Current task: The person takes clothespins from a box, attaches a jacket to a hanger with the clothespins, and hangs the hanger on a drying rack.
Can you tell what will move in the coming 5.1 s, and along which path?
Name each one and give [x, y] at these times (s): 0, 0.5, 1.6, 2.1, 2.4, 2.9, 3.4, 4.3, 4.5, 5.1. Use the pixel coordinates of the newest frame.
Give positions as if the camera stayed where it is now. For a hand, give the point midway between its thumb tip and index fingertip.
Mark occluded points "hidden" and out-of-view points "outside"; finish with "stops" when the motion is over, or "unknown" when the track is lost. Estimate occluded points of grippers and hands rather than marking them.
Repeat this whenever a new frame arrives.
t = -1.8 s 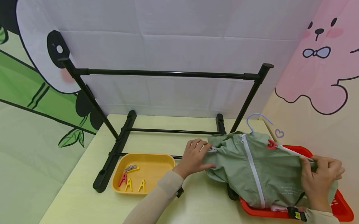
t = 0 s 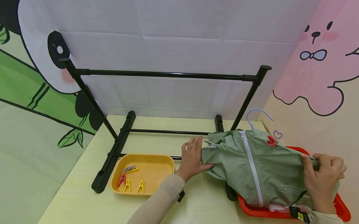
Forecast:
left hand: [203, 151] [206, 154] [206, 153] [207, 153] [207, 153] [206, 157] [206, 156] [207, 158] stops
right hand: [302, 155] [304, 155] [300, 151] [298, 151] [296, 151] [293, 152] [291, 153] [288, 153] stops

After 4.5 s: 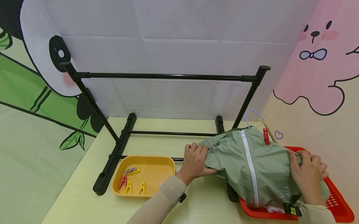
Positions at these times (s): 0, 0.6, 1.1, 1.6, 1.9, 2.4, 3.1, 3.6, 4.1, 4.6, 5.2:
green and white jacket pinned to a hanger: [259, 166] [258, 166] [256, 165] [253, 164] [251, 162] [248, 161] [243, 158] [240, 156] [235, 154] [232, 152] [228, 151]
left hand: [207, 160] [205, 161] [201, 160] [198, 159] [196, 159] [193, 157] [187, 153] [184, 153] [182, 151] [181, 152] [180, 152]
right hand: [288, 152] [290, 151] [291, 152] [293, 151] [292, 152] [293, 153] [290, 157] [283, 159] [274, 161] [264, 164] [250, 165]

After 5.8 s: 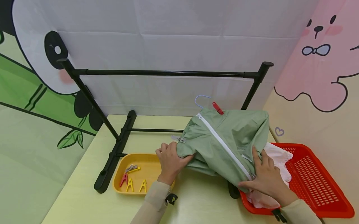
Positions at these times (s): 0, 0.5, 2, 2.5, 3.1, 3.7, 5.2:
green and white jacket pinned to a hanger: [227, 147] [226, 148] [224, 150] [225, 151] [225, 151] [224, 149] [217, 137]
left hand: [180, 151] [181, 152] [182, 155] [183, 156] [183, 156] [181, 155] [173, 148]
right hand: [240, 164] [236, 164] [236, 165] [237, 164] [238, 162] [239, 157] [238, 137]

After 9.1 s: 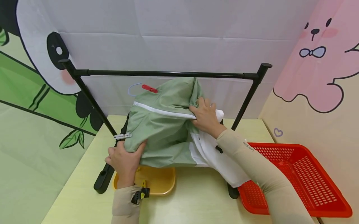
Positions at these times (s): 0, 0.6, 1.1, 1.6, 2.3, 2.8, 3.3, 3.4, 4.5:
green and white jacket pinned to a hanger: [167, 126] [159, 126] [153, 127] [146, 128] [137, 130] [136, 132] [138, 136] [139, 138] [143, 144]
left hand: [132, 143] [126, 145] [122, 145] [116, 148] [109, 153] [109, 154] [111, 157] [112, 157] [116, 161]
right hand: [188, 113] [178, 112] [172, 112] [165, 113] [156, 115] [156, 118] [159, 125] [160, 127] [163, 139]

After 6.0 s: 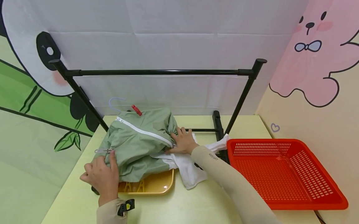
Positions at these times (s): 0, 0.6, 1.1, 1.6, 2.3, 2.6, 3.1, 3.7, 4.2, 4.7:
right hand: [164, 143] [165, 145] [166, 146] [169, 144] [175, 140] [177, 138] [182, 134] [189, 128] [196, 122] [203, 117]

